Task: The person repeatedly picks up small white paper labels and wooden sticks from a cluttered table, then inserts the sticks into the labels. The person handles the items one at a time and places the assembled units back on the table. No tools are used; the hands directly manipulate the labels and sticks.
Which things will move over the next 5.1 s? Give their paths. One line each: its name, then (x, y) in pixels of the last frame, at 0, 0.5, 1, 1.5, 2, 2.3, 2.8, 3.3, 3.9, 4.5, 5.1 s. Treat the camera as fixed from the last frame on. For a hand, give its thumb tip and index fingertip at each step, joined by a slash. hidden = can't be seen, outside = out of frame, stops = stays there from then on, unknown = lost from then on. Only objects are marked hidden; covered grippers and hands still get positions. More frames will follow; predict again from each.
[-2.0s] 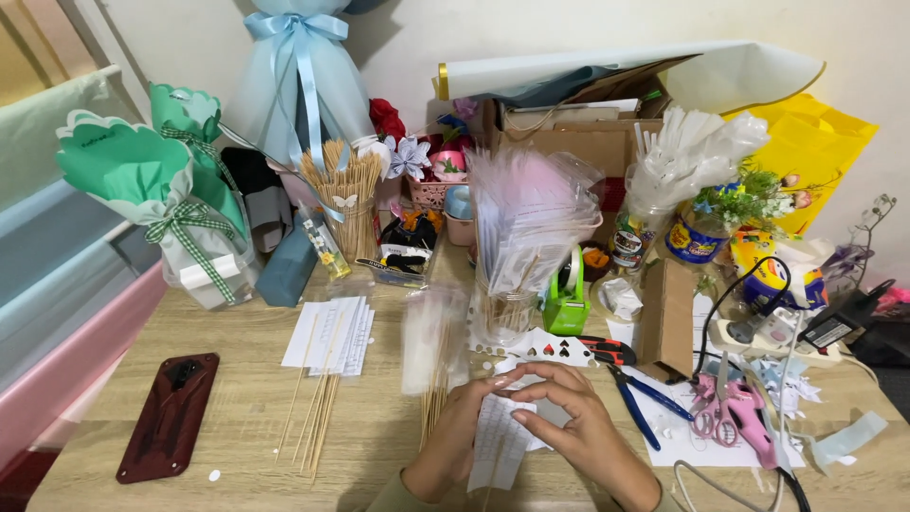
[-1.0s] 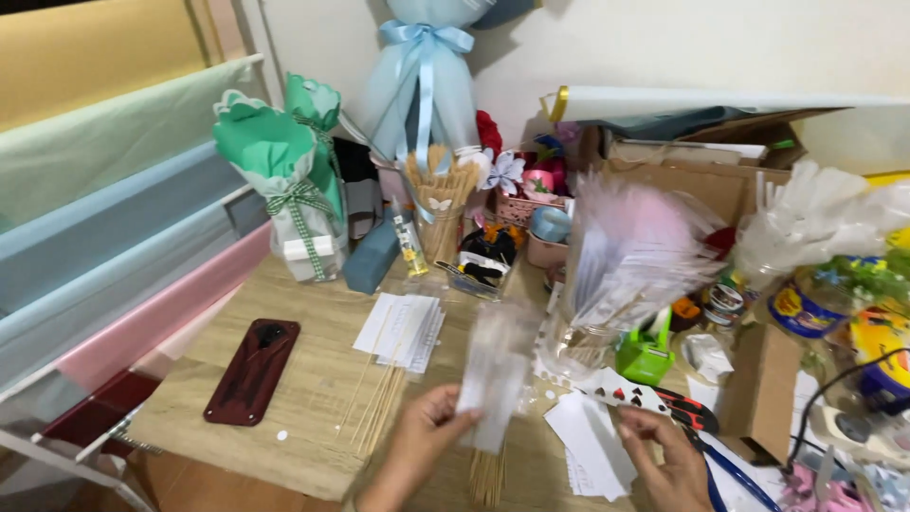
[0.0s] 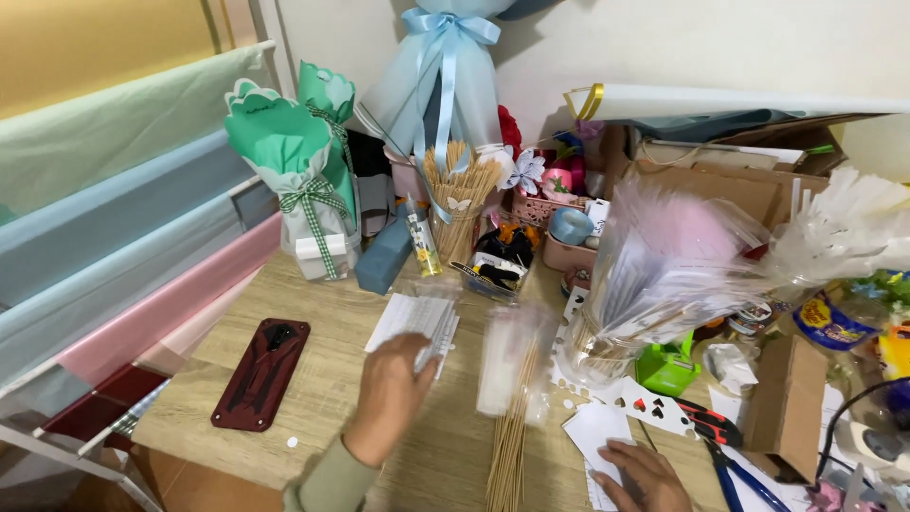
wooden stick with clear sleeve: hidden hidden hidden hidden hidden (509, 388) (507, 394) (512, 391) (518, 388) (556, 453) (567, 464)
left hand: (438, 355)/(432, 341) (530, 382)/(510, 363) (525, 366)/(505, 364) (522, 366)/(505, 345) (518, 356)/(502, 331) (520, 365)/(505, 347) (529, 374)/(509, 349) (514, 357)/(498, 369) (514, 378)/(503, 351) (554, 438)/(555, 439) (565, 417)/(562, 393)
right hand: (598, 477)/(601, 451) (599, 478)/(605, 452) (605, 474)/(606, 452) (605, 477)/(608, 453) (608, 469)/(614, 477) (605, 470)/(631, 435) (605, 474)/(631, 441) (605, 472)/(636, 437) (604, 471)/(629, 439) (568, 497)/(565, 478) outside

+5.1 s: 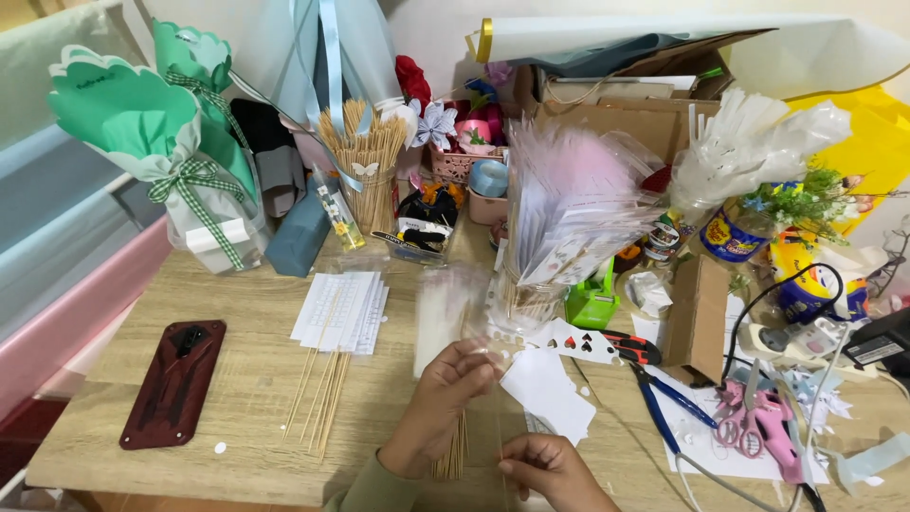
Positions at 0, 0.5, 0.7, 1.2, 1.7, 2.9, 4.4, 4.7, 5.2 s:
wooden stick with clear sleeve: (498, 412) (495, 416) (493, 413) (486, 411) (490, 409) (483, 401) (504, 425) (516, 436) (520, 438)
white printed paper label: (547, 391) (547, 391) (547, 391) (547, 391) (547, 391) (527, 372) (599, 340) (570, 341) (555, 346)
left hand: (489, 369)/(485, 346) (497, 391)/(491, 368) (493, 383)/(489, 366) (478, 337)/(479, 319) (493, 383)/(489, 357) (468, 368)/(471, 357) (507, 393)/(506, 376) (518, 408)/(518, 386) (521, 412)/(523, 393)
right hand: (501, 466)/(493, 460) (498, 468)/(492, 464) (497, 473)/(491, 467) (494, 485)/(493, 479) (490, 468)/(493, 466) (530, 408)/(546, 367) (618, 357)/(615, 340) (588, 350)/(579, 348) (573, 361)/(568, 363)

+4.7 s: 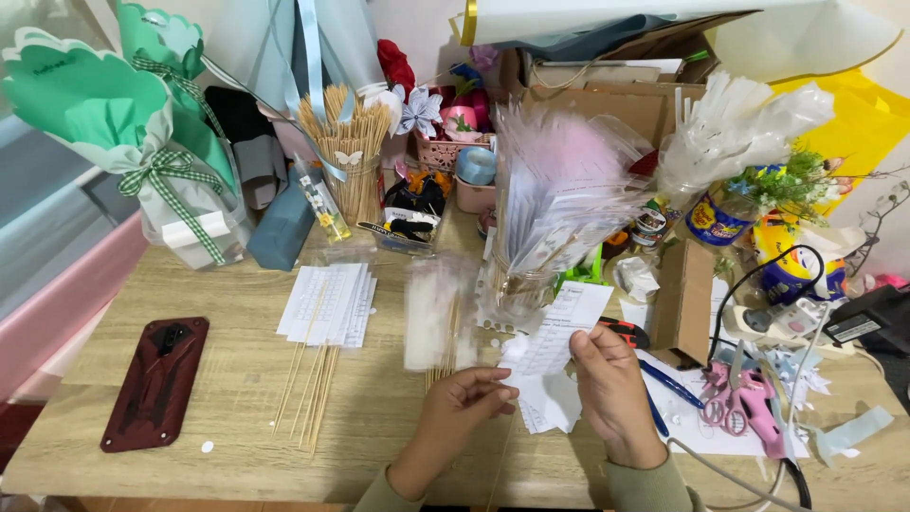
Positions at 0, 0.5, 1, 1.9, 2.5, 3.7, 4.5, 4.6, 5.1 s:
wooden stick with clear sleeve: (509, 424) (513, 425) (516, 426) (517, 428) (516, 430) (504, 465) (491, 458) (482, 452) (292, 333)
white printed paper label: (564, 329) (548, 335) (549, 341) (540, 364) (526, 386) (513, 439) (510, 423) (499, 415) (303, 288)
left hand: (510, 396)/(510, 374) (513, 400)/(515, 381) (519, 397)/(520, 376) (520, 398)/(525, 384) (512, 391)/(514, 374) (516, 398)/(517, 381) (497, 453)/(500, 420) (486, 442)/(485, 419) (301, 305)/(293, 281)
right hand: (579, 337)/(570, 335) (564, 348)/(560, 350) (562, 351)/(556, 352) (570, 331)/(570, 303) (549, 361)/(543, 355) (534, 407)/(532, 400) (542, 388)/(537, 384) (548, 377)/(539, 359) (528, 408)/(528, 376)

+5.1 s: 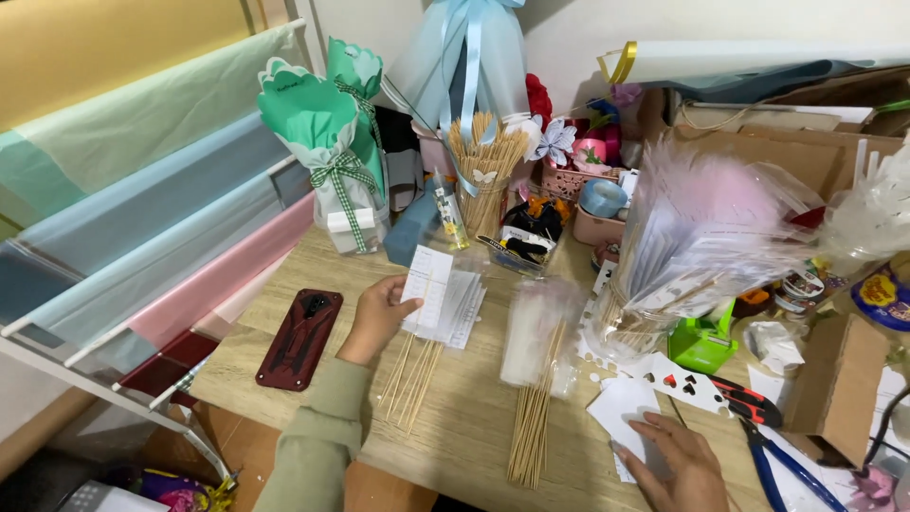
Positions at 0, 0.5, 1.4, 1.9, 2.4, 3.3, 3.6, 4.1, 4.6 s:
wooden stick with clear sleeve: (415, 324) (434, 325) stops
wooden stick with clear sleeve: hidden hidden (539, 353) (506, 372) (560, 416) (573, 428) stops
left hand: (421, 302)/(417, 280) (461, 338)/(452, 321) (547, 351)/(540, 356) (520, 330)/(521, 321) (568, 399)/(564, 365) (573, 403)/(576, 412) (584, 413)/(585, 396) (581, 402)/(582, 378) (578, 401)/(576, 372)
right hand: (623, 456)/(628, 422) (621, 451)/(627, 429) (631, 452)/(633, 434) (622, 458)/(631, 431) (631, 445)/(634, 434) (623, 446)/(647, 411) (623, 446)/(652, 407) stops

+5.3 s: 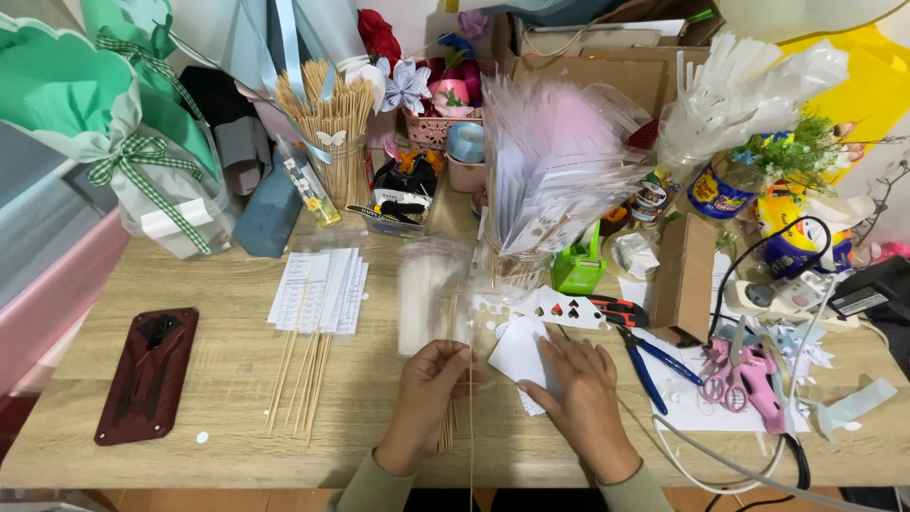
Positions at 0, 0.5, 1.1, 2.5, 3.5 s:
wooden stick with clear sleeve: (471, 394) (467, 394) (468, 396) (481, 393) (491, 411)
white printed paper label: (520, 353) (518, 350) (518, 350) (575, 330) (544, 319)
left hand: (468, 353)/(471, 354) (466, 360)/(460, 362) (466, 361)/(461, 362) (482, 351)/(490, 355) (499, 367)/(508, 363)
right hand: (522, 386)/(541, 338) (507, 386)/(516, 350) (510, 381)/(518, 352) (604, 333)/(597, 328) (576, 325)/(571, 326)

